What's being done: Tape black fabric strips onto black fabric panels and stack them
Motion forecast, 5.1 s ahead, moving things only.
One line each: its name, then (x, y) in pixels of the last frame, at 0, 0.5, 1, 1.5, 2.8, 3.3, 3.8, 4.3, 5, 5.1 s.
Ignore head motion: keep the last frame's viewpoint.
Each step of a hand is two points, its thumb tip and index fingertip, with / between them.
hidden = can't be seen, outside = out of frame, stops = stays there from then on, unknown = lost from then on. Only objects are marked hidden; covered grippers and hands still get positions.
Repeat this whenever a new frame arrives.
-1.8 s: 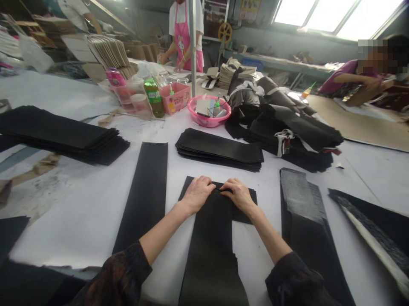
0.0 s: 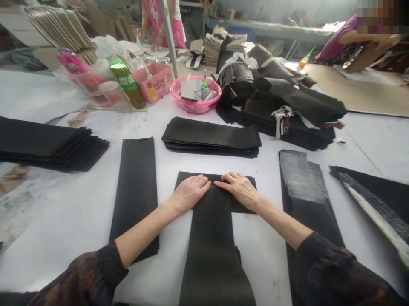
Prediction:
black fabric strip with folded end: (212, 247) (212, 247) (212, 249) (211, 249) (212, 248) (212, 247) (213, 248) (211, 247) (211, 273) (210, 273)
left hand: (205, 188)/(210, 183) (204, 189)/(213, 183) (203, 189)/(211, 184) (201, 190)/(209, 183) (195, 191)/(203, 184) (194, 190)/(200, 185) (191, 190)/(198, 188) (192, 185)/(196, 182) (211, 204)/(210, 208) (210, 205)/(209, 210)
right hand: (225, 186)/(215, 183) (227, 187)/(219, 184) (230, 186)/(222, 184) (231, 186)/(222, 184) (235, 186)/(225, 184) (237, 188)/(228, 185) (229, 183)/(228, 183) (222, 188)/(224, 187) (233, 204)/(227, 207) (237, 206)/(231, 208)

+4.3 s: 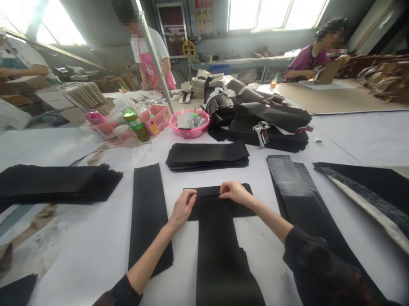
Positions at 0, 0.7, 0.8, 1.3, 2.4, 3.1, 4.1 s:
black fabric strip with folded end: (219, 251) (217, 263) (217, 263) (214, 263) (227, 234) (237, 191) (205, 227)
left hand: (195, 197)/(198, 194) (210, 206)/(210, 211) (210, 207)/(209, 212) (212, 210)/(213, 213) (215, 210)/(211, 180) (206, 217)/(210, 212) (256, 195)/(246, 197)
right hand: (221, 196)/(223, 195) (228, 205)/(225, 208) (232, 206)/(228, 209) (220, 211)/(220, 213) (266, 164)/(260, 161) (304, 125)/(298, 129) (259, 207)/(262, 215)

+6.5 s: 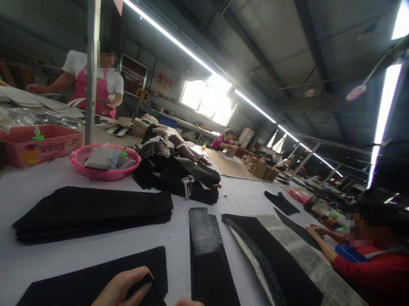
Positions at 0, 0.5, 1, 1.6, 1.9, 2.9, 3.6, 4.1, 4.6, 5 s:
black fabric strip with folded end: hidden outside outside (116, 200) (113, 205) stops
plain black fabric strip: (214, 281) (214, 281) (214, 281) (214, 281) (214, 281) (214, 281) (214, 281) (214, 281) (214, 281) outside

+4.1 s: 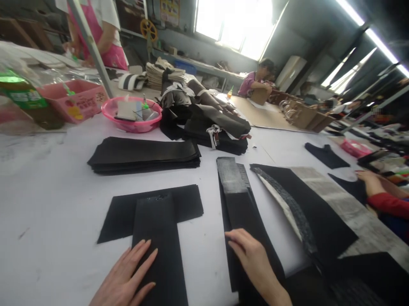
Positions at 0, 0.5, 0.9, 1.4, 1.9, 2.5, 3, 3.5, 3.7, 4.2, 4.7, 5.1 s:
plain black fabric strip: (251, 234) (251, 234) (251, 249) (250, 254) (247, 248) (248, 244) (254, 237) (238, 253) (217, 271) hidden (92, 286) (103, 260)
left hand: (151, 279)/(158, 250) (139, 274)/(154, 252) (128, 277)/(142, 252) (130, 271)/(140, 247) (157, 265)/(167, 249) (238, 232)/(235, 230) (237, 241)/(239, 234) (229, 264)/(232, 251) (221, 263)/(225, 254) outside/(201, 299) outside (132, 220)/(132, 220)
right hand: (234, 244)/(226, 240) (250, 227)/(258, 226) (251, 228)/(254, 236) (238, 247)/(242, 235) (259, 240)/(259, 242) (258, 231)/(255, 228) unknown

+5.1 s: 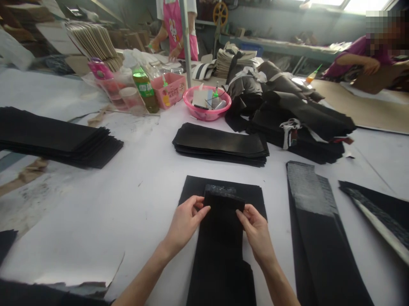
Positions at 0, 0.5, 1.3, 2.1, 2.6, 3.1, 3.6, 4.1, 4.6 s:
plain black fabric strip: (219, 255) (219, 245) (221, 234) (221, 236) (221, 236) (221, 234) (221, 235) (221, 238) (221, 242)
left hand: (208, 207)/(205, 204) (208, 199)/(204, 208) (207, 196)/(203, 207) stops
right hand: (239, 211)/(238, 212) (237, 201)/(238, 209) (236, 199)/(238, 208) stops

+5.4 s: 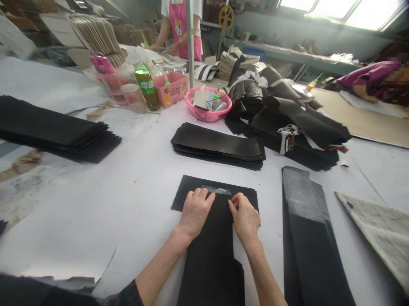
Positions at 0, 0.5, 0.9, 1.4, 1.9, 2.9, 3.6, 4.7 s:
left hand: (208, 199)/(213, 194) (210, 198)/(215, 195) (208, 195)/(209, 196) (207, 194)/(213, 188) (209, 194)/(214, 190) (208, 194)/(215, 190) (205, 195)/(212, 190) (202, 193)/(210, 190)
right hand: (231, 201)/(234, 204) (223, 192)/(223, 189) (220, 190)/(221, 189) (220, 191)/(218, 189) (223, 194)/(216, 192) (225, 195)/(219, 193) (228, 195)/(222, 192) (229, 195)/(223, 192)

